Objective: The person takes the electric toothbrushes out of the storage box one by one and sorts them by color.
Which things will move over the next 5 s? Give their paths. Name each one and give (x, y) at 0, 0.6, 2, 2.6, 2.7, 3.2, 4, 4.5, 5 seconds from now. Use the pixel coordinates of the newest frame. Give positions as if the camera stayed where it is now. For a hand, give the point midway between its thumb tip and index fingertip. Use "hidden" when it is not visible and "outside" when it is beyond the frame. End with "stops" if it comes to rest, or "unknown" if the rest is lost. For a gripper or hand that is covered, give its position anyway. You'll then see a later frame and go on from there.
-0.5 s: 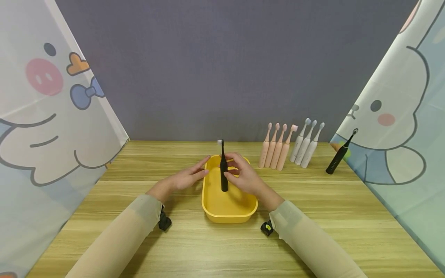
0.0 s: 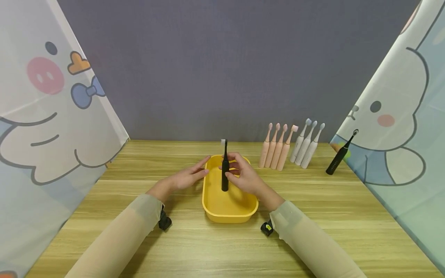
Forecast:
black electric toothbrush: (225, 168) (224, 168) (230, 158) (260, 152) (266, 152) (293, 160) (341, 165) (350, 162) (349, 159)
right hand: (223, 167) (223, 168) (228, 158) (260, 153) (266, 153) (297, 161) (345, 167) (357, 163) (358, 157)

